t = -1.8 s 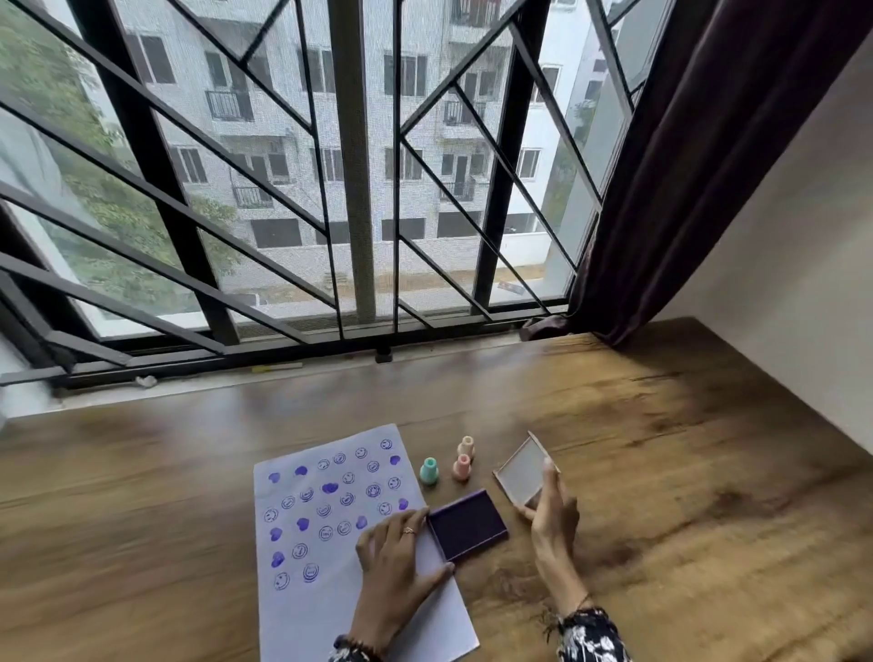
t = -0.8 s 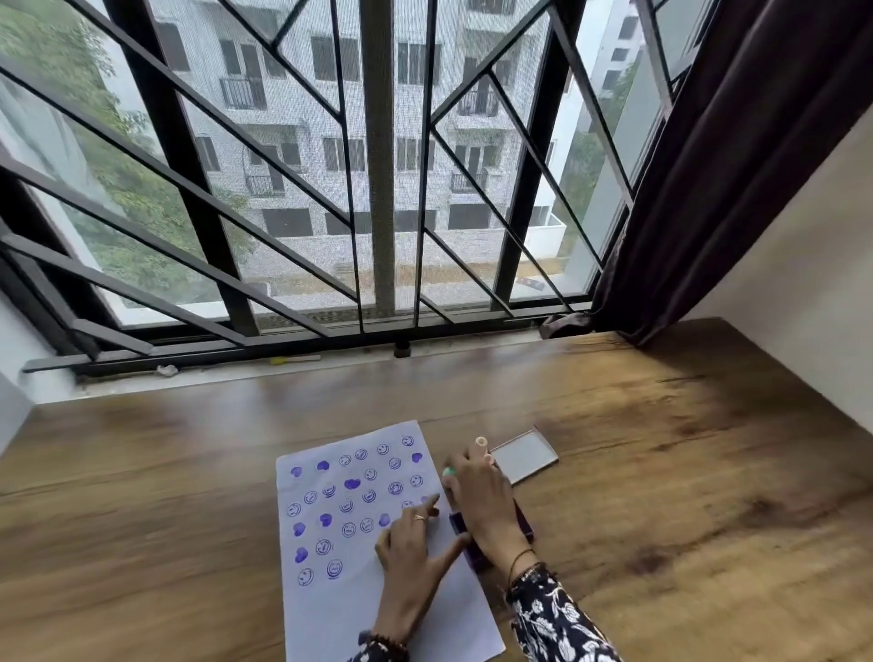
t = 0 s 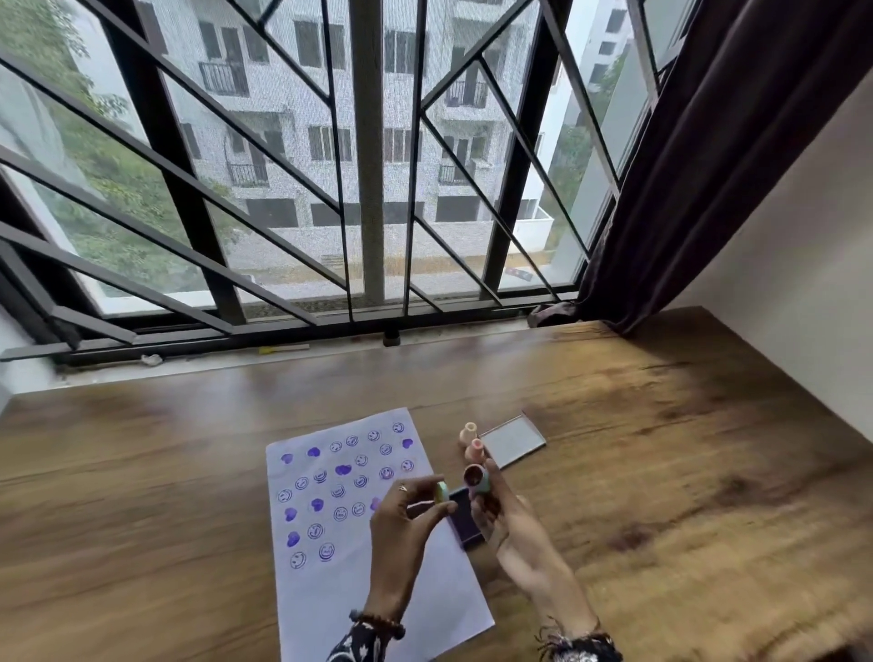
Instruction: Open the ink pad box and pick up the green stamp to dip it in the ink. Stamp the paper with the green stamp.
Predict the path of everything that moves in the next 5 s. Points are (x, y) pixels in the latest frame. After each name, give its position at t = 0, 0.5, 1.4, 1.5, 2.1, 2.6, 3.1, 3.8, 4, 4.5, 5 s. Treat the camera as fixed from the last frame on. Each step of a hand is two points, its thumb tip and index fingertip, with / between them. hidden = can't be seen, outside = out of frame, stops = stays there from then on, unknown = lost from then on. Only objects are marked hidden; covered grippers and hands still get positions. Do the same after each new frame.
green stamp: (476, 478) (493, 502) (516, 439) (513, 436) (488, 497) (431, 508) (349, 501) (346, 533) (371, 506) (478, 491) (477, 507)
yellow smiley stamp cap: (442, 491) (429, 530) (432, 532) (432, 532) (432, 532) (432, 532) (432, 532) (432, 532) (432, 532) (432, 532) (434, 510)
left hand: (454, 511)/(445, 482) (447, 540)/(432, 499) (466, 533)/(443, 482) (466, 533)/(443, 482) (466, 531)/(443, 478) (371, 578)/(347, 521) (327, 596)/(301, 545) (325, 596)/(300, 553) (331, 598)/(297, 545) (433, 567)/(425, 524) (441, 513)/(439, 504)
right hand: (486, 466)/(469, 469) (503, 508)/(492, 501) (503, 429)/(510, 436) (499, 427)/(509, 436) (477, 492)/(485, 495) (412, 508)/(440, 525) (335, 502)/(347, 500) (338, 553)/(341, 536) (374, 490)/(377, 508) (483, 477)/(480, 497) (478, 498)/(474, 503)

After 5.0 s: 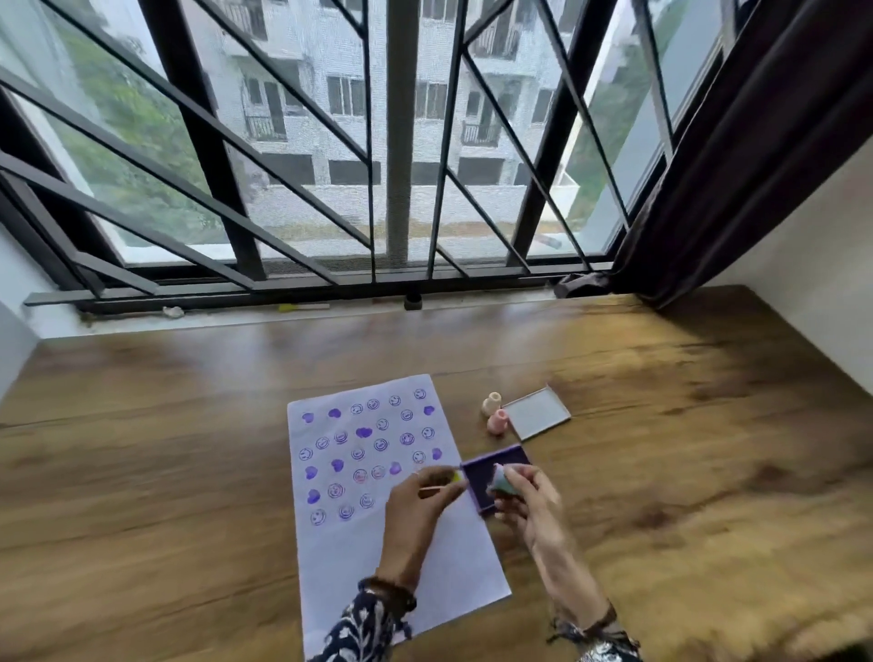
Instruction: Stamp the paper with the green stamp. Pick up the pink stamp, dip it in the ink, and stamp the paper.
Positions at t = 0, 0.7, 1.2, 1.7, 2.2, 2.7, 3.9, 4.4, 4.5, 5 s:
green stamp: (502, 479) (463, 466) (458, 415) stops
pink stamp: (496, 422) (496, 422) (500, 421) (503, 420) (493, 439) (506, 460) (502, 473) (505, 469) (494, 466) (398, 401)
yellow smiley stamp cap: hidden hidden hidden hidden (488, 437) (443, 497) hidden (440, 530) stops
left hand: (464, 481)/(463, 473) (460, 477)/(454, 469) (455, 443)/(444, 415) (458, 443)/(462, 427) (499, 443)/(493, 427) (446, 510)/(451, 463) (489, 501)/(469, 447) (454, 553)/(447, 510) (429, 552)/(421, 510) (353, 538)/(339, 500)
right hand: (502, 469)/(499, 474) (465, 458)/(455, 462) (455, 408)/(460, 400) (494, 416)/(506, 413) (503, 428)/(486, 431) (512, 456)/(500, 458) (490, 468)/(496, 464) (494, 462)/(501, 464) (486, 457)/(493, 458) (377, 395)/(378, 402)

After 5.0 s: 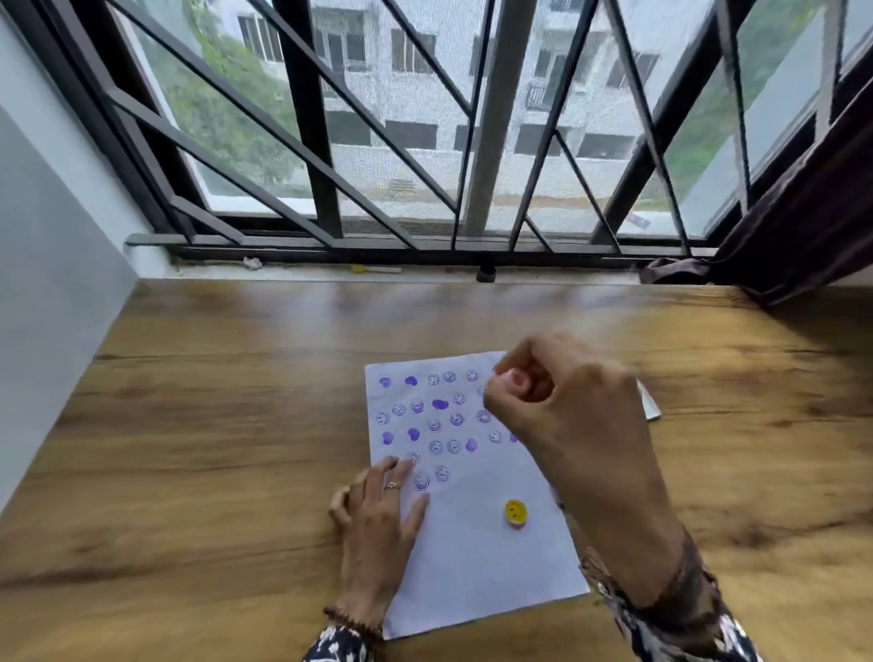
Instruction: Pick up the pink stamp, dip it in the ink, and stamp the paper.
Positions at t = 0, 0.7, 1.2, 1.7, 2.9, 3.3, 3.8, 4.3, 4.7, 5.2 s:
pink stamp: (516, 382) (462, 468) (570, 455) (596, 492) (499, 423) (486, 462) (558, 465) (575, 503) (559, 497) (562, 469)
yellow smiley stamp cap: (516, 512) (516, 512) (516, 512) (516, 512) (516, 512) (516, 512) (516, 512) (525, 499) (534, 492) hidden
left hand: (426, 508)/(414, 469) (424, 498)/(412, 460) (507, 511)/(501, 476) (560, 510)/(536, 450) (459, 508)/(426, 455) (457, 506)/(424, 453) (520, 525)/(509, 487) (537, 509)/(540, 497) (543, 496)/(539, 491) (558, 489)/(561, 448)
right hand: (502, 374)/(500, 381) (449, 461)/(452, 465) (577, 443)/(575, 447) (588, 481)/(580, 477) (485, 417)/(488, 413) (473, 462)/(480, 456) (557, 460)/(549, 462) (568, 496)/(560, 486) (559, 507)/(553, 480) (563, 458)/(555, 471)

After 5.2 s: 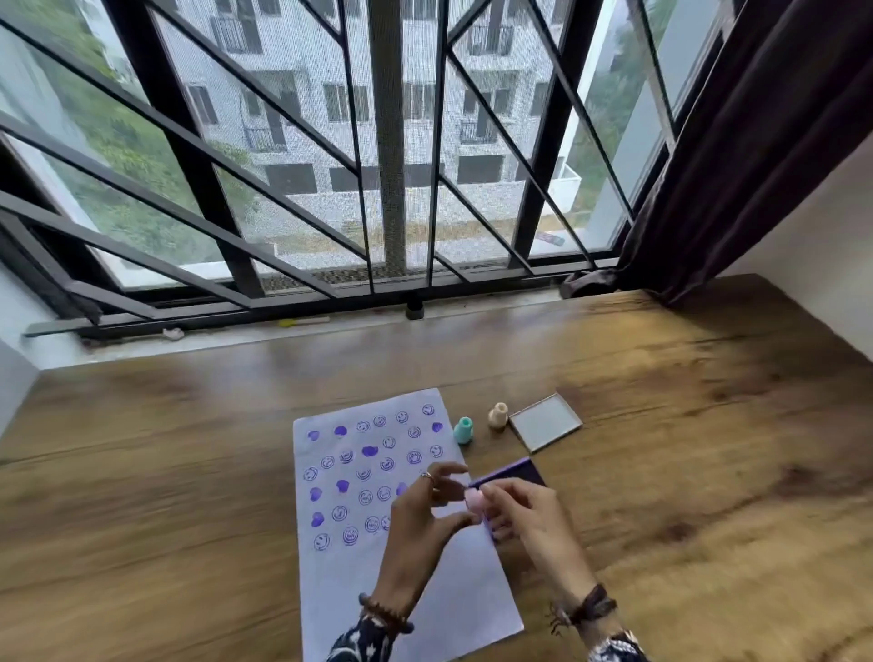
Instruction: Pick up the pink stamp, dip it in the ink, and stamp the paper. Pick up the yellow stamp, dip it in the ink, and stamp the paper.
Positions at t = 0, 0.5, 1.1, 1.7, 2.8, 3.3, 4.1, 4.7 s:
pink stamp: (476, 500) (482, 441) stops
pale yellow stamp: (498, 415) (498, 415) (525, 422) (498, 478) (516, 487) (518, 486) (432, 492) (479, 465)
stamp cap with red heart: hidden hidden (520, 421) (493, 474) (477, 536) (419, 532) (382, 542) (382, 537)
left hand: (479, 519)/(474, 477) (456, 475)/(444, 450) (503, 450)/(484, 420) (510, 483)/(500, 454) (489, 544)/(495, 519) (433, 543)/(434, 514) (392, 553)/(394, 523) (394, 548)/(393, 521)
right hand: (481, 487)/(474, 501) (475, 435)/(491, 408) (539, 428)/(518, 414) (513, 474)/(480, 465) (499, 487)/(521, 496) (498, 484)/(511, 484) (415, 485)/(431, 488) (470, 457)/(472, 474)

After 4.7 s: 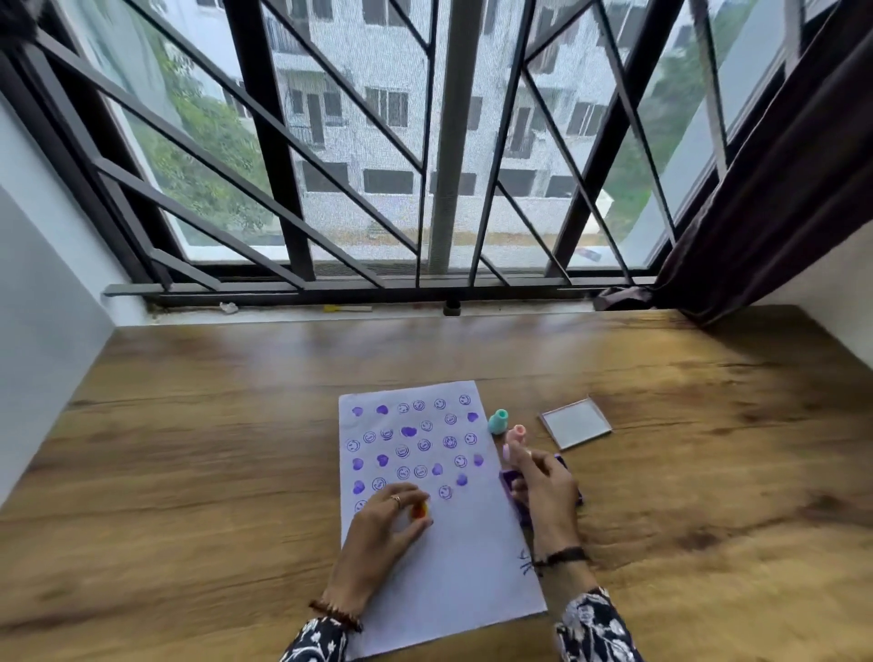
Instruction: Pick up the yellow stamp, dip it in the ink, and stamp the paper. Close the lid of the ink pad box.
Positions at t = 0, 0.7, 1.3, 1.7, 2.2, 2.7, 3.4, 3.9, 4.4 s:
white ink pad lid: (576, 423) (576, 423) (576, 423) (576, 423) (574, 421) (573, 425) (530, 475) (538, 474) (539, 495)
pale yellow stamp: (514, 453) (502, 497) (525, 483) (543, 424) (530, 421) stops
stamp cap with red heart: (419, 509) (481, 497) (522, 484) hidden hidden hidden hidden hidden hidden
left hand: (429, 521)/(431, 495) (484, 501)/(491, 497) (529, 501)/(519, 490) (523, 467)/(505, 440) (531, 525)/(500, 458) (532, 520)/(504, 462) (533, 518)/(497, 460) (527, 518)/(501, 462) (520, 514)/(502, 462)
right hand: (508, 444)/(509, 460) (495, 506)/(501, 485) (530, 472)/(529, 476) (543, 423)/(546, 407) (553, 425)/(562, 405) (556, 446)/(610, 397) (549, 519)/(535, 495) (518, 493)/(555, 467) (519, 510)/(551, 475)

